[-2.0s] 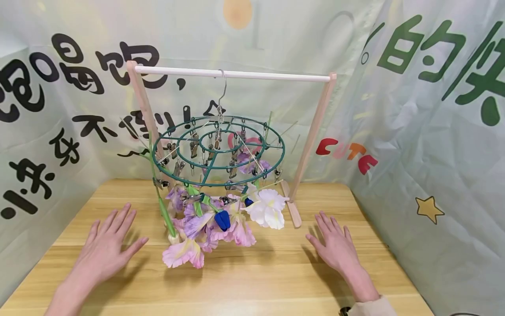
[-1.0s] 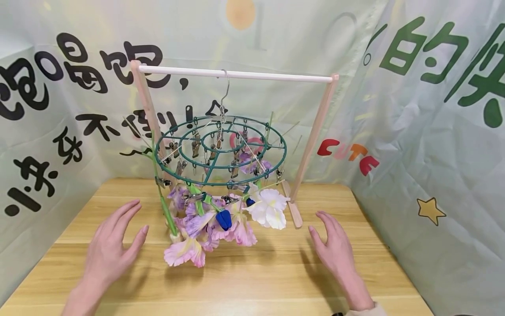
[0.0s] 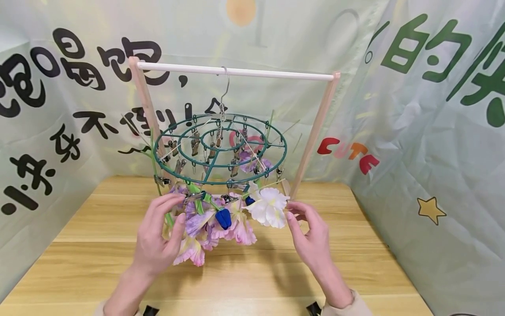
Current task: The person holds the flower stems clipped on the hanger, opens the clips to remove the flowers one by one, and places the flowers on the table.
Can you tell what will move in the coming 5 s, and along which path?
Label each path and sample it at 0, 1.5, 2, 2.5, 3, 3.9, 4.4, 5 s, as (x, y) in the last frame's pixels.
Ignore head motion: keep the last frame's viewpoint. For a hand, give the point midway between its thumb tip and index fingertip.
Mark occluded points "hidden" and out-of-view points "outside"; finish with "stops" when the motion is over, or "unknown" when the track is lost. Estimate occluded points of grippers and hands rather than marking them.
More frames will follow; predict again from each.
purple artificial flower: (203, 226) (218, 224) (220, 225) (220, 231) (220, 233) (218, 233) (220, 230) (216, 238)
left hand: (185, 208) (231, 199) (232, 200) (230, 200) (230, 200) (225, 200) stops
right hand: (293, 210) (252, 197) (253, 196) (253, 196) (253, 197) (254, 197) (262, 194) (261, 204)

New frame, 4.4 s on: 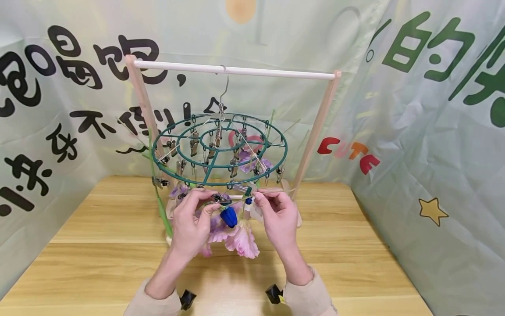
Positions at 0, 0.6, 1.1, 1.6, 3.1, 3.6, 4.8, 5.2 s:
purple artificial flower: (219, 232) (212, 241) (214, 249) (216, 244) (216, 232) (230, 240) (292, 270) (290, 266)
right hand: (262, 195) (261, 205) (260, 216) (266, 223) (275, 225) (303, 214) (302, 213) (296, 214)

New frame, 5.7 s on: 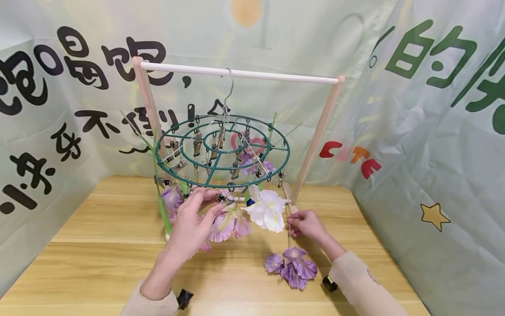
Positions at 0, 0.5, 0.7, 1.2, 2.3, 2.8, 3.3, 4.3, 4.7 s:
purple artificial flower: (292, 266) (293, 265) (293, 265) (295, 264) (311, 256) stops
metal clip: (223, 198) (224, 199) (224, 199) (225, 200) (232, 206) stops
left hand: (226, 202) (227, 202) (227, 202) (228, 202) (232, 187) stops
right hand: (293, 222) (292, 224) (292, 225) (296, 224) (300, 198) (267, 190) (256, 182) stops

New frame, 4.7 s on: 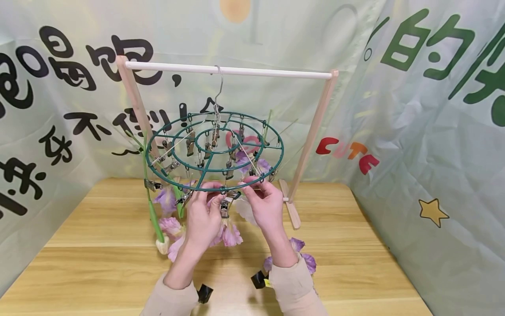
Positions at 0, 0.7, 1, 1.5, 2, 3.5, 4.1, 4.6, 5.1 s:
pink artificial flower: (228, 234) (226, 239) (226, 239) (226, 247) (229, 256) (269, 264) (262, 260) stops
right hand: (247, 184) (247, 185) (248, 185) (247, 194) (252, 203) (297, 200) (287, 206) (281, 213) (279, 220)

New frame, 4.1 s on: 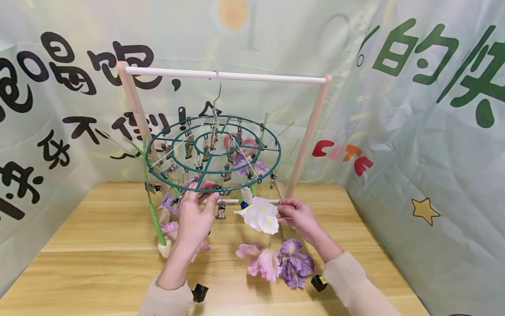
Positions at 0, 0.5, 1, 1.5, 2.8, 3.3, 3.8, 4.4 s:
left hand: (221, 190) (220, 190) (219, 189) (221, 191) (215, 202) (267, 201) (286, 188) (280, 174)
right hand: (284, 207) (279, 214) (277, 221) (277, 224) (301, 186) (310, 169) (294, 171) (289, 167)

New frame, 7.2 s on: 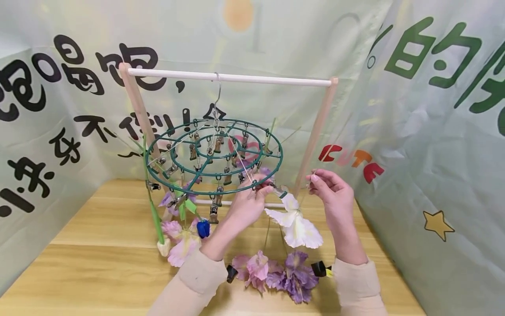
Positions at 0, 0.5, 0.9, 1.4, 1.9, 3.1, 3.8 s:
white artificial flower: (296, 225) (330, 241) (341, 264) (342, 290) (335, 293) (331, 298) (331, 298)
left hand: (277, 186) (276, 187) (274, 186) (273, 186) (274, 186) (277, 190) (260, 212)
right hand: (317, 175) (330, 187) (329, 211) (317, 239) (309, 250) (313, 243) (298, 215)

